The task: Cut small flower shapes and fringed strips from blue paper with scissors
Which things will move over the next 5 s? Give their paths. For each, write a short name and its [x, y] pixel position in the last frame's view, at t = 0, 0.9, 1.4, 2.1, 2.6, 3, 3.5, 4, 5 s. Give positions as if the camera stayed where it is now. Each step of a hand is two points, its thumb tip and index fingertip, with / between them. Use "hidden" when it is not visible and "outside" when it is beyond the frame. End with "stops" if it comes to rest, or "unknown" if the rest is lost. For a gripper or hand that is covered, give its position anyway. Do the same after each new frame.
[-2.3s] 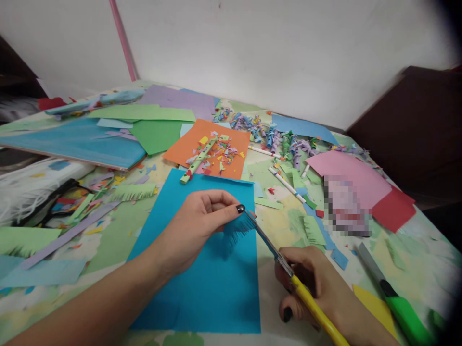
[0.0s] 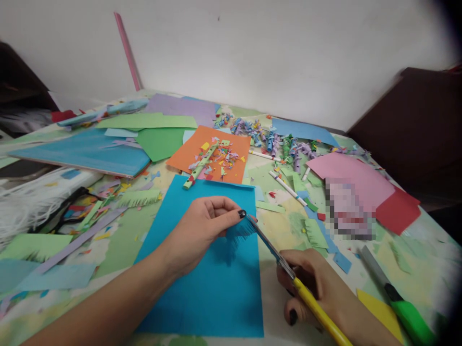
right hand: [275, 313]/[301, 294] [273, 311]/[300, 293] [271, 312]/[300, 292] [296, 320]/[305, 293] [285, 326]/[307, 298] [285, 322]/[307, 297] [284, 326]/[308, 297] [284, 320]/[305, 295] [275, 316]/[302, 294]

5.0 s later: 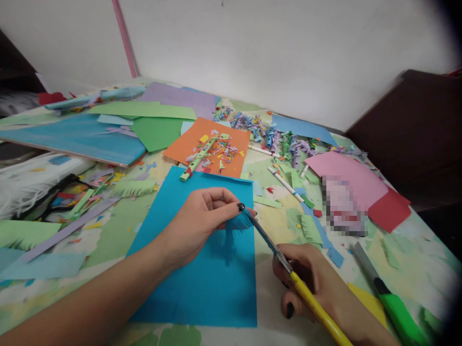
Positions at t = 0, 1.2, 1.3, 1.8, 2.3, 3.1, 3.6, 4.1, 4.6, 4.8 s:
right hand: [271, 307]/[297, 287] [265, 308]/[297, 285] [264, 307]/[296, 284] [266, 302]/[292, 284] [290, 317]/[300, 289] [270, 309]/[296, 288] [270, 307]/[299, 287] [276, 308]/[298, 288] [276, 313]/[299, 287] [278, 312]/[299, 287]

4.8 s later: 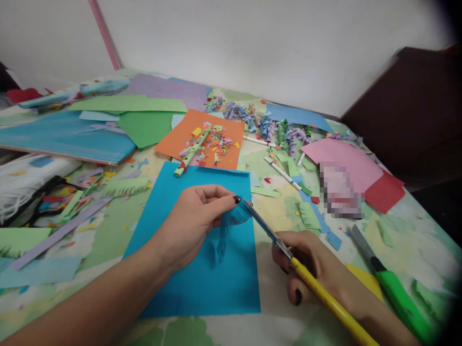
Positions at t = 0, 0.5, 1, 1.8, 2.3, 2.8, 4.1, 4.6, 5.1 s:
right hand: [280, 298]/[299, 272] [278, 299]/[299, 272] [280, 304]/[298, 272] [273, 292]/[296, 271] [272, 290]/[295, 272] [269, 291]/[295, 270] [266, 294]/[296, 271] [266, 296]/[295, 271] [269, 288]/[295, 270]

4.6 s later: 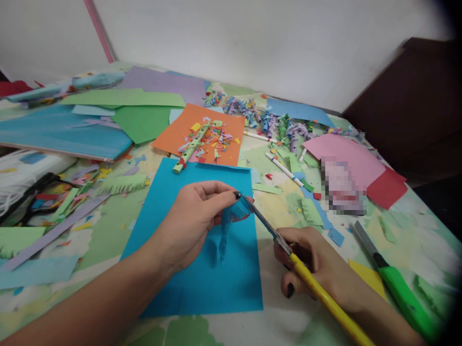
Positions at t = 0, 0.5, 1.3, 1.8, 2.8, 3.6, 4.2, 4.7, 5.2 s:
right hand: [270, 295]/[299, 269] [272, 286]/[299, 267] [285, 294]/[300, 269] [292, 295]/[300, 269] [288, 298]/[300, 268] [275, 288]/[298, 267] [275, 286]/[299, 268] [274, 283]/[298, 267] [273, 283]/[299, 268]

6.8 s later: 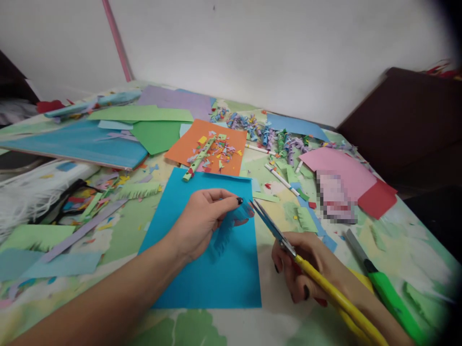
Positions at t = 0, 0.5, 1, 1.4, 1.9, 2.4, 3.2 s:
yellow-handled scissors: [296, 257] [291, 261] [286, 260] stops
right hand: [291, 290]/[288, 271] [282, 300]/[294, 272] [277, 300]/[293, 271] [279, 300]/[291, 272] [275, 296]/[291, 270] stops

